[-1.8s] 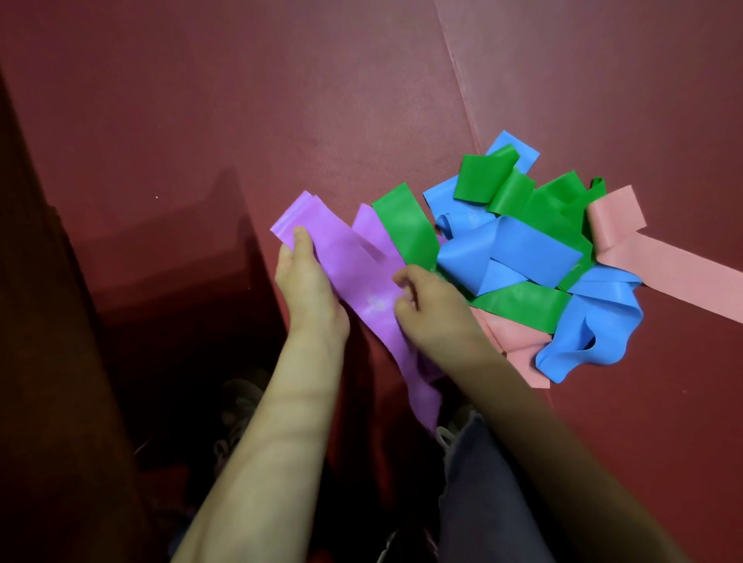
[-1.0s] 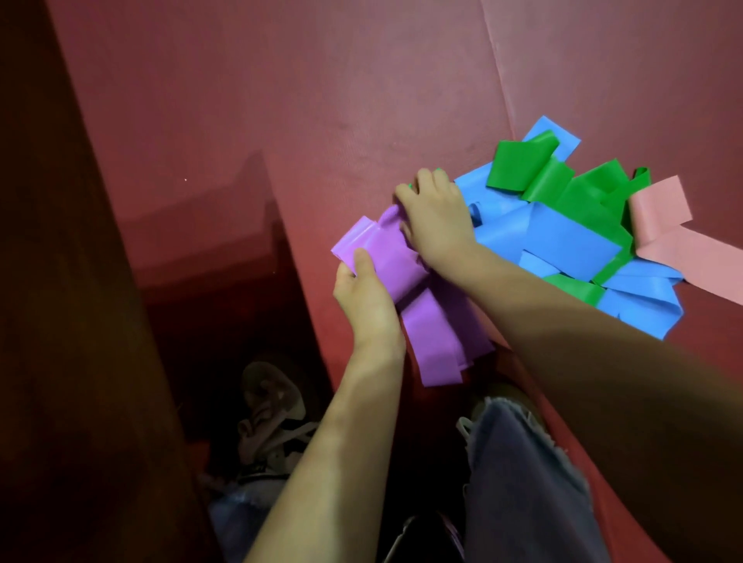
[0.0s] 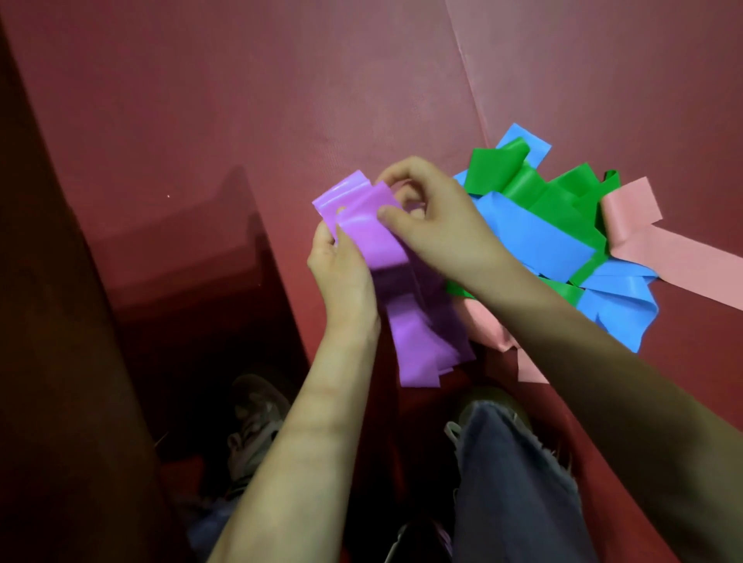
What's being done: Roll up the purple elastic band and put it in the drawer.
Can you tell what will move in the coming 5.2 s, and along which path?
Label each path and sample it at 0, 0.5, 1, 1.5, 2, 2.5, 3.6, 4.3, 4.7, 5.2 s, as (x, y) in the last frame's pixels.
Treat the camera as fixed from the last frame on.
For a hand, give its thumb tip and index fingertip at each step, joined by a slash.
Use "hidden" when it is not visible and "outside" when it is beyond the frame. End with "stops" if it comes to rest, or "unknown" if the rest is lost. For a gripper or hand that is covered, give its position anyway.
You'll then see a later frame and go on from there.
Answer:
purple elastic bands: (392, 265) (392, 246) (440, 151) hidden hidden hidden hidden hidden hidden hidden
left hand: (351, 216)/(363, 207) (357, 202)/(368, 194) (323, 107)/(387, 168) unknown
right hand: (377, 209)/(373, 186) (382, 198)/(393, 153) (468, 210)/(548, 160) unknown

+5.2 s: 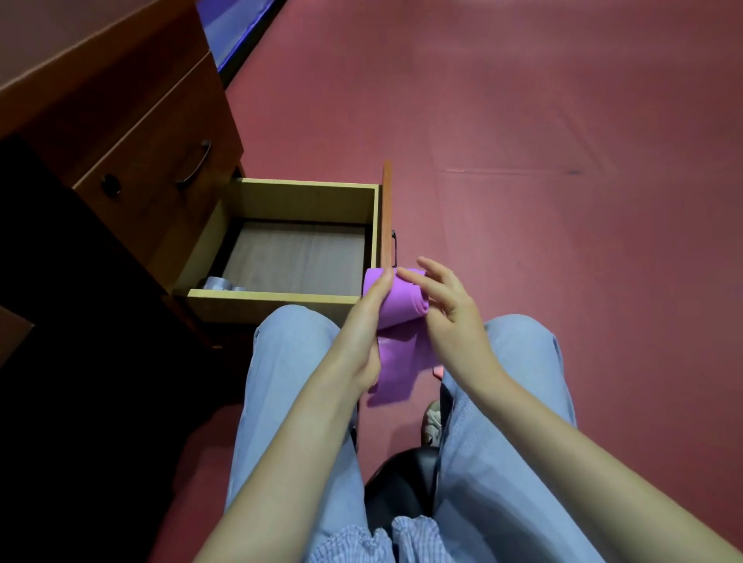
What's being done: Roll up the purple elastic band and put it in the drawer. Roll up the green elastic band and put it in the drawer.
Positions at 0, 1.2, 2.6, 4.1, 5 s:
purple elastic bands: (401, 316) (388, 294) (274, 241) (247, 225) hidden
left hand: (396, 269)/(421, 280) (363, 263)/(396, 286) (269, 238)/(267, 241) (347, 225)/(350, 218) (447, 326)/(453, 324)
right hand: (426, 304)/(395, 263) (399, 280)/(394, 260) (282, 247)/(280, 230) (344, 217)/(336, 215) (461, 349)/(450, 348)

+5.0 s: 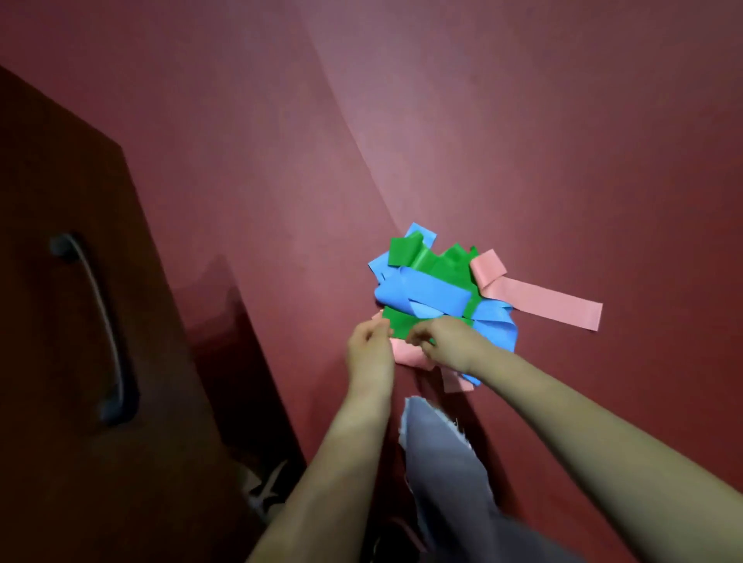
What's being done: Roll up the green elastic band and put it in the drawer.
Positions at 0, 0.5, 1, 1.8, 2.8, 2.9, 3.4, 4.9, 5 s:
green elastic bands: (439, 267) (439, 267) (406, 309) (401, 288) (416, 311) (413, 308) (395, 296) (381, 299) (385, 305)
left hand: (386, 329)/(395, 329) (376, 334)/(379, 326) (389, 298)/(395, 288) (376, 273)/(394, 289) (410, 286)/(422, 289) (405, 285)/(418, 288) (370, 280)/(384, 275) (357, 260)/(374, 259) (359, 259)/(378, 260)
right hand: (424, 339)/(406, 336) (387, 323)/(389, 335) (388, 283)/(383, 280) (424, 275)/(422, 274) (421, 239)/(420, 233) (410, 241)/(412, 225) (405, 244)/(405, 247) (383, 302)/(395, 312) (377, 309)/(388, 332)

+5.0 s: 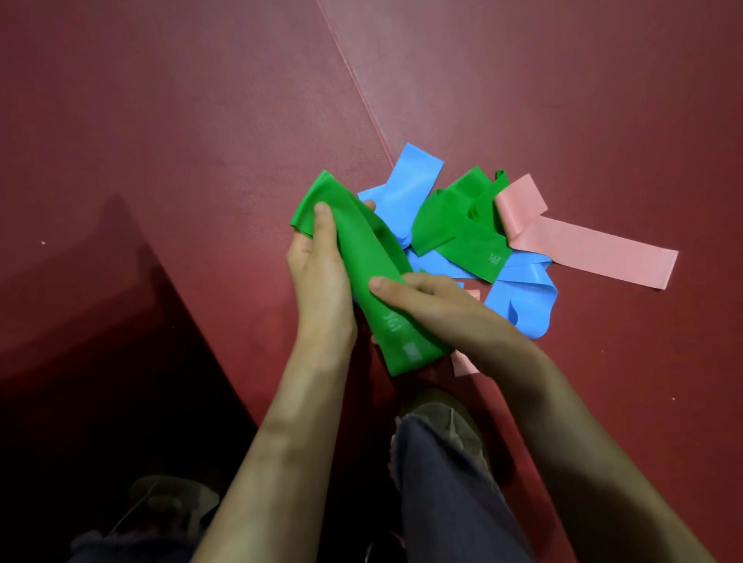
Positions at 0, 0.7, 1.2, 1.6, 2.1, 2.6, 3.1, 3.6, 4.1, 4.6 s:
green elastic bands: (371, 267) (385, 258) (372, 258) (372, 243) (396, 250) (385, 264) (358, 252) (354, 248) (388, 261) (377, 250)
left hand: (324, 200)/(356, 201) (356, 218)/(385, 218) (325, 219)/(351, 218) (344, 207)/(368, 202) (375, 221)/(403, 214) (360, 235)/(382, 226) (310, 219)/(338, 210) (302, 202)/(331, 194) (347, 217)/(377, 209) (349, 231)/(371, 223)
right hand: (358, 285)/(377, 316) (448, 237)/(451, 221) (438, 227)/(458, 190) (386, 261)/(376, 249) (406, 221)/(418, 177) (387, 233)/(405, 192) (403, 250)/(412, 254) (372, 269)/(386, 287) (432, 245)/(440, 228) (369, 208)/(371, 203)

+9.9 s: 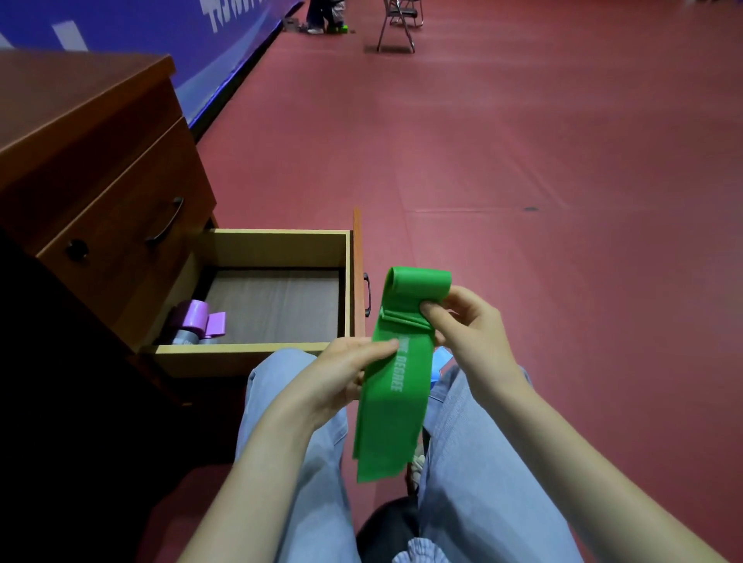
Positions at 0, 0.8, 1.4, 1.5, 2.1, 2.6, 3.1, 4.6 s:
green elastic bands: (403, 354) (391, 358) (392, 363) (398, 369) (401, 356) (409, 345) (393, 358) (214, 283)
left hand: (400, 343)/(413, 354) (390, 323)/(395, 347) (377, 319)/(409, 332) (395, 329)/(413, 331) (403, 312)/(409, 310) (392, 323)/(415, 337) (382, 331)/(395, 331) (203, 278)/(195, 285)
right hand: (422, 303)/(418, 296) (404, 317)/(407, 304) (413, 360)/(394, 353) (414, 362)/(394, 336) (396, 346)/(385, 317) (411, 328)/(406, 310) (412, 367)/(391, 325) (215, 284)/(215, 280)

